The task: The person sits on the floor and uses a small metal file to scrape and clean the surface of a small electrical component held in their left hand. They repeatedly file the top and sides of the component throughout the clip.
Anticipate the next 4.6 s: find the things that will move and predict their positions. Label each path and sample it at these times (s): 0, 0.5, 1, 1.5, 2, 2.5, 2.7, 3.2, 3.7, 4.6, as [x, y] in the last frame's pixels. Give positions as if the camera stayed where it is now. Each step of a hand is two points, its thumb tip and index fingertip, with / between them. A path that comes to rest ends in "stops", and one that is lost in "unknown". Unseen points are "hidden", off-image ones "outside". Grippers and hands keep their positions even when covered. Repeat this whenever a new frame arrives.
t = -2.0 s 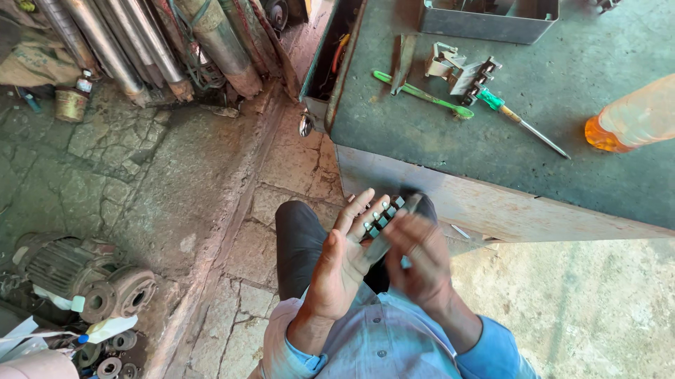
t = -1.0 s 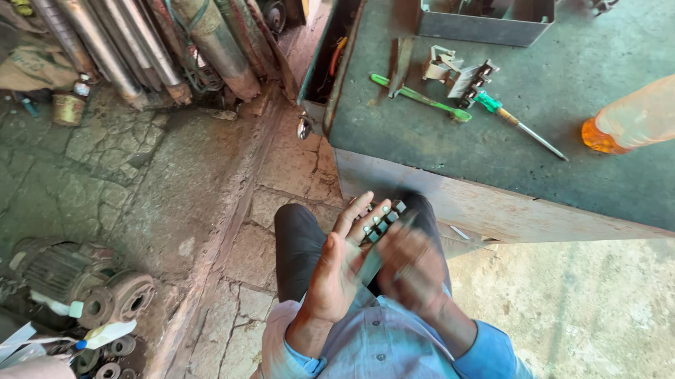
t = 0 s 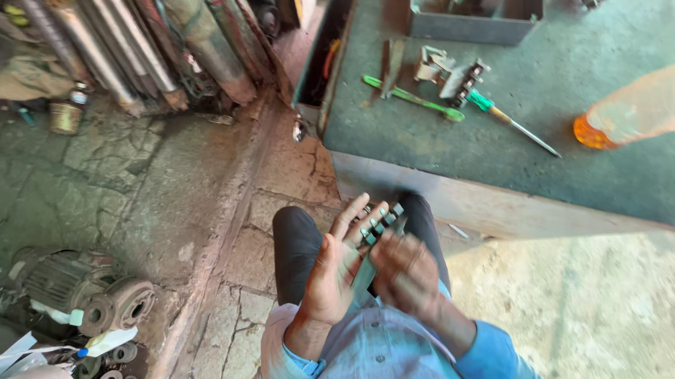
small electrical contact block: [378, 220] [379, 218] [376, 216] [382, 219] [378, 223] [373, 221] [372, 216] [370, 212] [374, 215] [367, 211]
small flat metal file: [370, 265] [376, 262] [384, 251] [370, 268] [367, 273] [387, 244] [381, 240] [369, 251] [366, 260] [363, 259]
left hand: [322, 236]/[365, 195] [322, 233]/[363, 193] [317, 231]/[360, 190] [322, 239]/[368, 195] [318, 243]/[364, 197] [336, 251]/[366, 198] [343, 256]/[366, 199] [340, 261]/[368, 196] [333, 260]/[369, 198] [325, 261]/[358, 196]
right hand: [387, 256]/[387, 248] [400, 241]/[395, 236] [403, 246]/[401, 230] [384, 245]/[383, 235] [382, 261]/[378, 252] [400, 242]/[391, 225] [392, 241]/[386, 225] [389, 243]/[382, 229] [393, 249]/[380, 235] [386, 254]/[380, 247]

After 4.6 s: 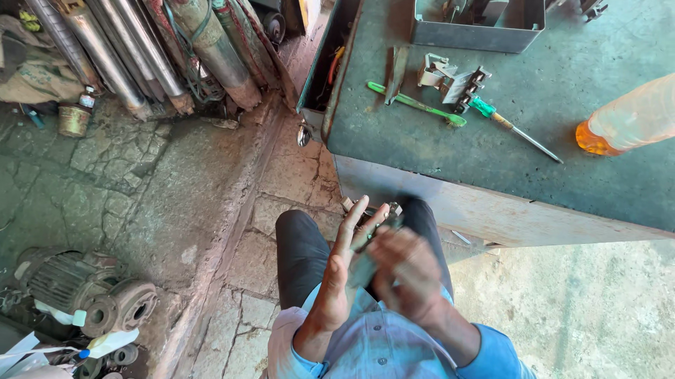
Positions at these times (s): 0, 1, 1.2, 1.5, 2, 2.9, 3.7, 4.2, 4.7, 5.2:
small electrical contact block: [373, 213] [375, 211] [372, 222] [371, 218] [374, 216] [357, 231] [368, 243] [366, 241] [358, 237] [354, 240]
small flat metal file: [368, 261] [362, 226] [356, 240] [351, 242] [362, 211] [414, 214] [372, 231] [405, 215] [381, 233] [364, 239]
left hand: [331, 261]/[364, 198] [335, 274]/[350, 196] [333, 267]/[342, 196] [338, 268]/[335, 195] [341, 280]/[326, 201] [294, 264]/[312, 195] [317, 262]/[333, 199] [310, 259]/[332, 196] [308, 262]/[331, 196] [313, 275]/[328, 199]
right hand: [391, 257]/[385, 249] [375, 249]/[373, 229] [379, 251]/[373, 232] [375, 258]/[366, 238] [379, 258]/[373, 234] [424, 229]/[421, 214] [389, 232]/[396, 226] [387, 226]/[400, 223] [383, 240]/[397, 232] [384, 237]/[397, 231]

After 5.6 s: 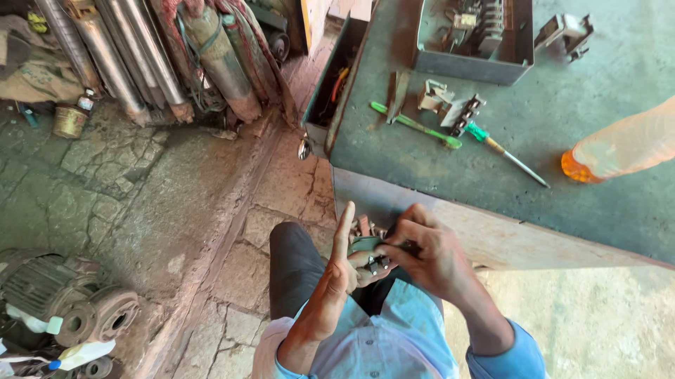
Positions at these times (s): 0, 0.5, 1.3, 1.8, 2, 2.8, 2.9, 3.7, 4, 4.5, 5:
small electrical contact block: [369, 244] [378, 242] [379, 225] [367, 224] [369, 219] [363, 222] [359, 229] [361, 247] [365, 276] [376, 260] [377, 248]
small flat metal file: [376, 243] [411, 225] [371, 228] [392, 216] [353, 235] [350, 248] [373, 225] [426, 208] [379, 231] [383, 213] [387, 202]
left hand: [331, 267]/[344, 203] [328, 255]/[346, 197] [340, 259]/[342, 194] [331, 276]/[328, 197] [336, 272]/[326, 195] [304, 263]/[317, 195] [295, 259]/[317, 192] [285, 231]/[337, 191] [346, 249]/[374, 217] [388, 237]/[388, 189] [349, 257]/[336, 212]
right hand: [393, 248]/[408, 242] [403, 232]/[416, 229] [389, 254]/[382, 234] [389, 260]/[383, 239] [374, 271]/[368, 242] [372, 264]/[359, 237] [390, 254]/[376, 232] [440, 221]/[427, 215] [395, 226]/[379, 216] [400, 222]/[386, 213] [404, 214]/[393, 209]

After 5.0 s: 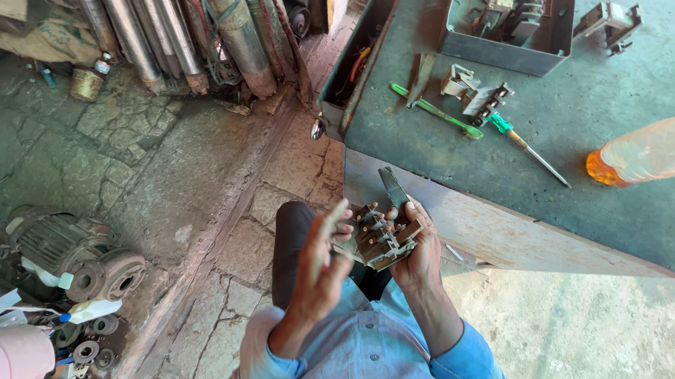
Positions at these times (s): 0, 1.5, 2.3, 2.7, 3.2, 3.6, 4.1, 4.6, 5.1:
small electrical contact block: [382, 238] [356, 220] [357, 216] [364, 215] [363, 220] [362, 219] [360, 213] [362, 212] [355, 210]
small flat metal file: [395, 192] hidden [399, 232] [385, 246] [368, 245] hidden hidden hidden [357, 231]
left hand: [355, 245]/[344, 199] [342, 221]/[347, 220] [346, 212]/[352, 208] [351, 214]/[356, 209] [349, 215]/[352, 203] [347, 216]/[351, 212] [342, 216]/[350, 204] [341, 221]/[347, 209] [331, 209]/[337, 199]
right hand: [412, 206]/[401, 200] [358, 267]/[353, 241] [422, 246]/[415, 222] [384, 257]/[377, 235] [371, 263]/[362, 232] [363, 264]/[356, 244] [367, 265]/[361, 231] [373, 278]/[359, 229] [376, 277]/[357, 222]

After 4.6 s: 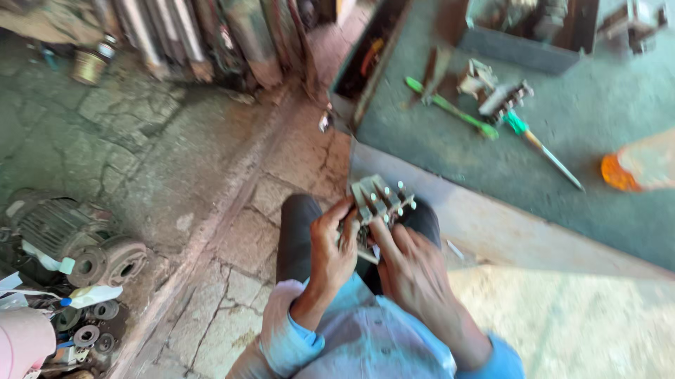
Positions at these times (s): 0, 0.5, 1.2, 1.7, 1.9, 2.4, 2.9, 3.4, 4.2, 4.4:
small flat metal file: hidden [372, 226] [379, 232] hidden hidden hidden [376, 235] [379, 239] [384, 244] [386, 230]
left hand: [356, 215]/[362, 204] [347, 203]/[354, 193] [358, 209]/[360, 205] [364, 214]/[361, 207] [357, 206]/[360, 199] [362, 202]/[361, 196] [354, 203]/[354, 198] [357, 212]/[354, 208] [353, 205]/[353, 198] [356, 208]/[354, 205]

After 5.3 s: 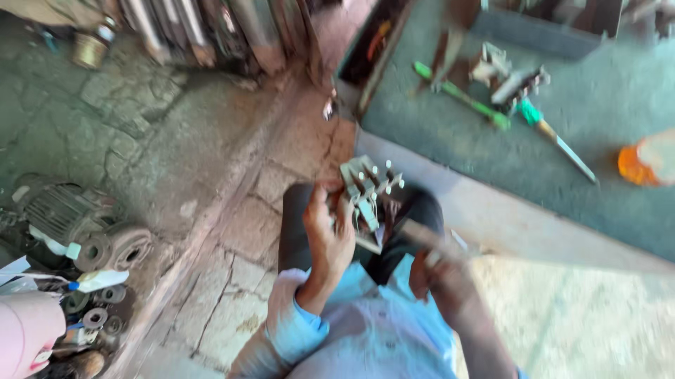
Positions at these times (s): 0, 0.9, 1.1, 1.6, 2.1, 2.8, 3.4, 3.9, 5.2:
small electrical contact block: [369, 195] [369, 203] [372, 205] [377, 205] [381, 208] [386, 206] [381, 205] [389, 209] [371, 202]
small flat metal file: hidden hidden hidden hidden [455, 221] [401, 237] [456, 261] [396, 264] [366, 230]
left hand: [345, 198]/[344, 194] [352, 206]/[349, 200] [352, 207]/[349, 203] [357, 206]/[358, 201] [361, 209]/[361, 204] [366, 206]/[365, 202] [362, 206]/[361, 202] [368, 210]/[365, 204] [350, 204]/[338, 174]
right hand: [421, 255]/[397, 231] [574, 276]/[576, 262] [587, 273]/[589, 260] [536, 242]/[538, 232] [470, 237]/[464, 231] [412, 256]/[409, 233] [460, 269]/[469, 263] [389, 237]/[398, 228] [372, 256]/[371, 218]

